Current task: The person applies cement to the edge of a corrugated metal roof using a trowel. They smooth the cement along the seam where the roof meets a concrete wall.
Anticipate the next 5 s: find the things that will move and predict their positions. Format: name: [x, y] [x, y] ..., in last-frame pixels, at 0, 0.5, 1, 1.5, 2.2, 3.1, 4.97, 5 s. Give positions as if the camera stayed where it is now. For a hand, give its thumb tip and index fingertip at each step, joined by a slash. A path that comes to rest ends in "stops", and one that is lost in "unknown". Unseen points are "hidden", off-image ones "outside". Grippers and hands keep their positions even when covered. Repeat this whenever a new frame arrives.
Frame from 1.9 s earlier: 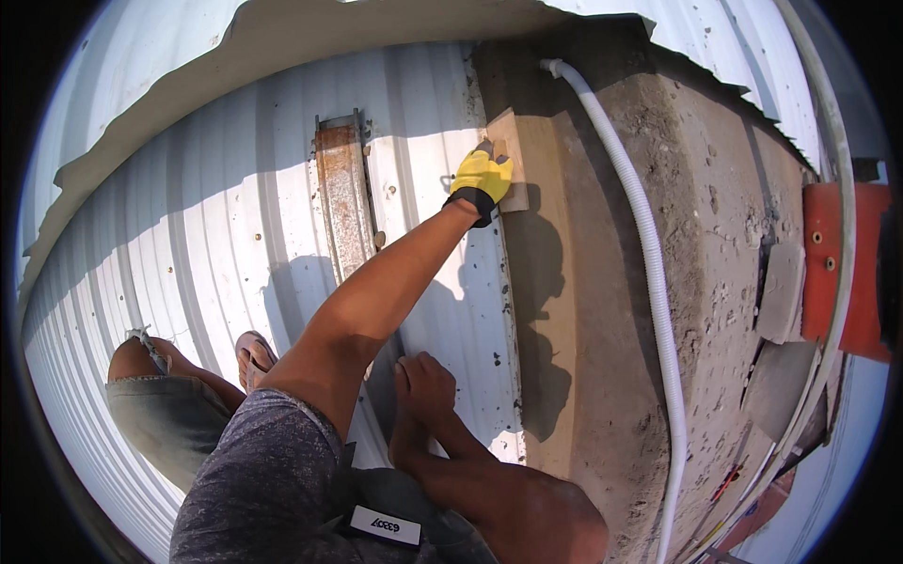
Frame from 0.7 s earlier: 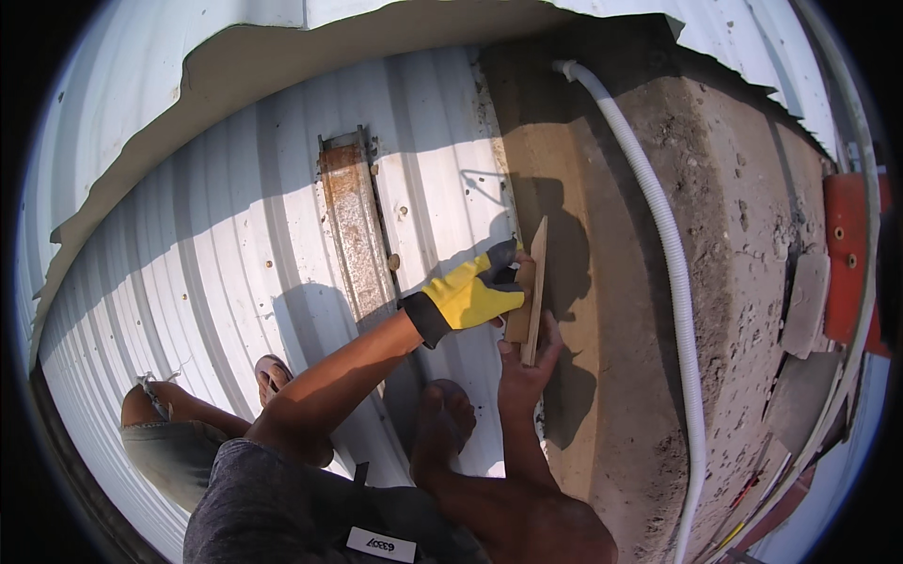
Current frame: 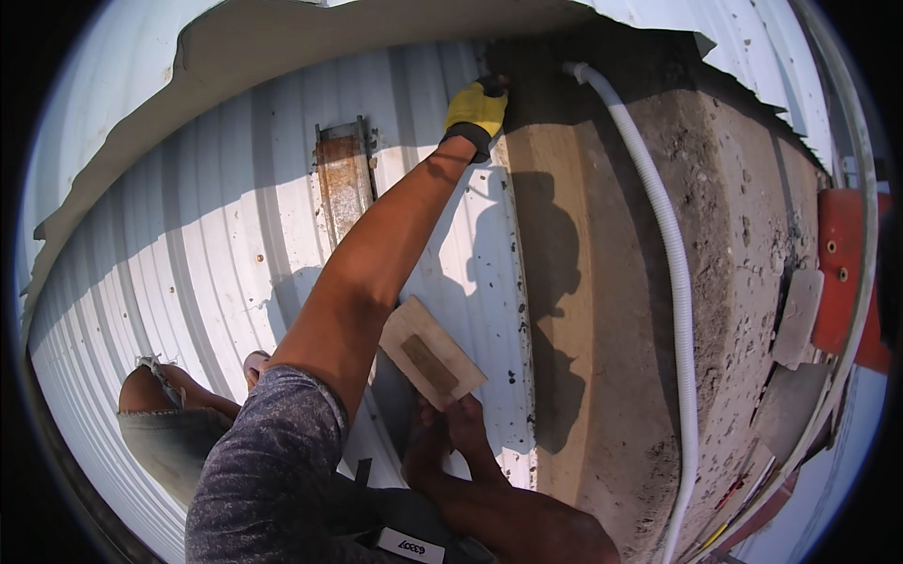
wooden plastering float: [430, 355] [427, 356] [419, 353] [419, 337] [503, 229] [488, 103] [479, 68] [482, 70]
left hand: [506, 91]/[505, 80] [506, 90]/[500, 76] [488, 94]/[481, 78] [729, 371]/[750, 326] [501, 229]/[500, 219] [484, 96]/[475, 85] [474, 61]/[478, 58] [477, 65]/[481, 61]
right hand: [446, 394]/[431, 387] [445, 394]/[431, 390] [437, 390]/[428, 383] [446, 394]/[439, 385] [491, 310]/[508, 281] [401, 406]/[402, 385] stops

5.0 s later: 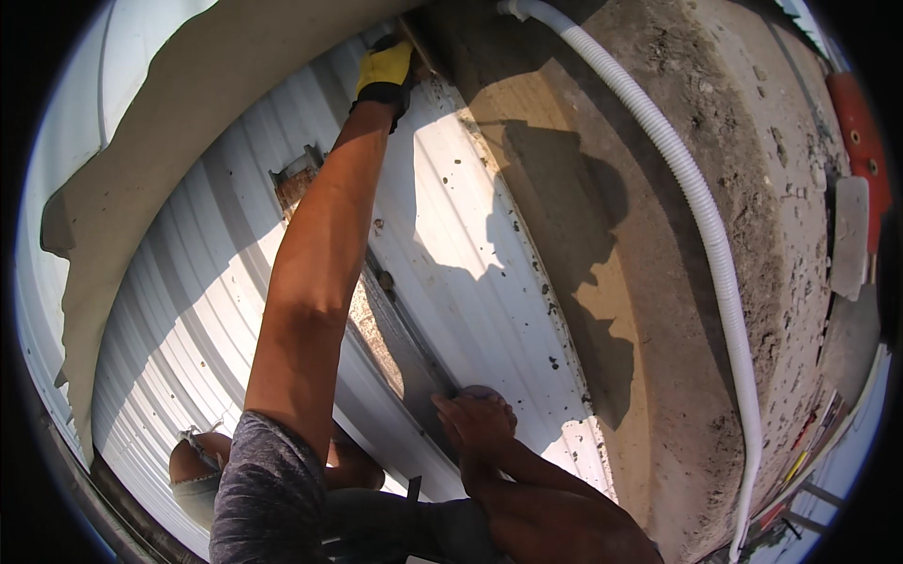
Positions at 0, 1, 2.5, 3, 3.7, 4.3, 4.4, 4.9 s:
wooden plastering float: [420, 45] [425, 56] [469, 65] [470, 66] [498, 135] [492, 144] [500, 174] [464, 180]
left hand: [411, 43]/[416, 37] [414, 48]/[419, 43] [465, 68]/[443, 54] [466, 73]/[444, 59] [487, 134]/[469, 110] [496, 153]/[476, 129] [493, 182]/[466, 152] [469, 189]/[433, 155]
right hand: [443, 418]/[436, 399] [444, 418]/[438, 399] [448, 412]/[440, 392] [448, 411]/[442, 390] [446, 411]/[442, 392] [444, 411]/[437, 392] [448, 411]/[442, 391] [486, 240]/[495, 208]

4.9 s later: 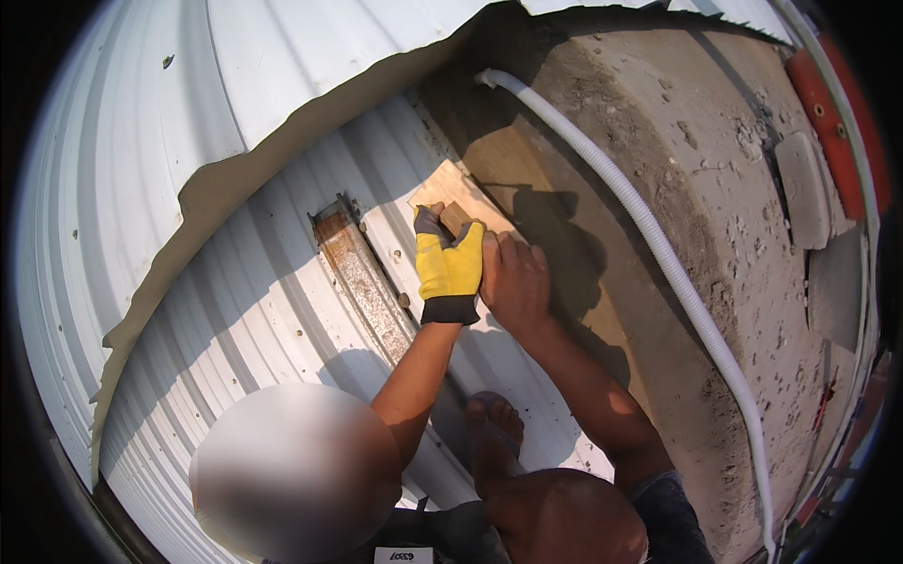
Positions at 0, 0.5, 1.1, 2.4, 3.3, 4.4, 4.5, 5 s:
wooden plastering float: [463, 214] [473, 140] [506, 175] [483, 260] [470, 192] [505, 186] [479, 163] [482, 141]
left hand: [467, 221]/[439, 197] [392, 261]/[379, 244] [394, 261]/[377, 243] [433, 254]/[440, 241] [477, 196]/[460, 190] [442, 222]/[426, 206] [396, 232]/[379, 215] [396, 260]/[387, 245]
right hand: [483, 261]/[487, 234] [470, 159]/[490, 149] [510, 191]/[530, 177] [514, 272]/[484, 273] [456, 415]/[455, 399] [496, 217]/[514, 197] [489, 183]/[509, 166] [485, 161]/[502, 147]

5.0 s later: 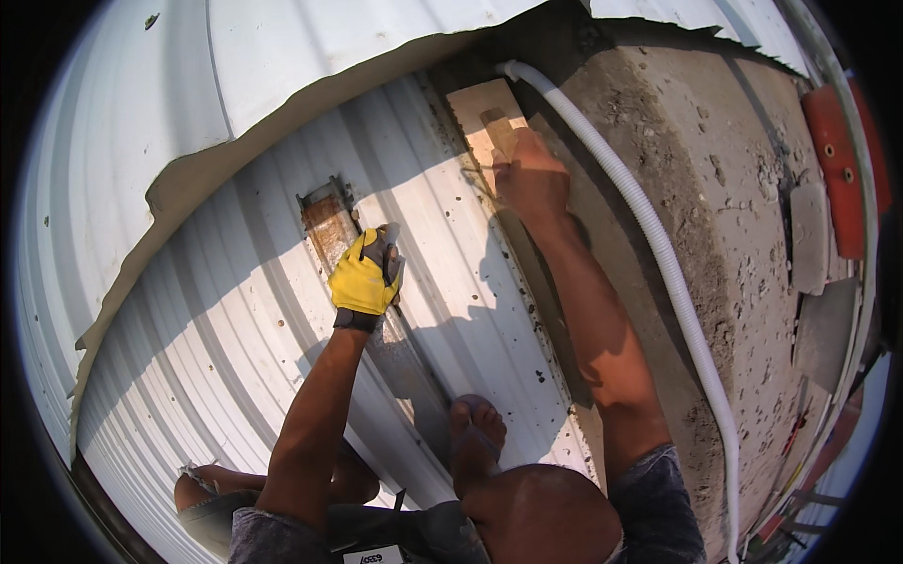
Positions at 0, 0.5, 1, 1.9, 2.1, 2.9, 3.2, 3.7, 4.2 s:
wooden plastering float: [495, 133] [467, 105] [470, 106] [458, 101] [457, 101] [473, 114] [486, 122] [497, 127] [495, 125]
right hand: [496, 155]/[515, 142] [472, 135]/[493, 131] [471, 129]/[483, 130] [464, 118]/[475, 110] [464, 125]/[477, 115] [490, 133]/[496, 128] [498, 139]/[506, 132] [499, 139]/[513, 133] [500, 138]/[515, 132]

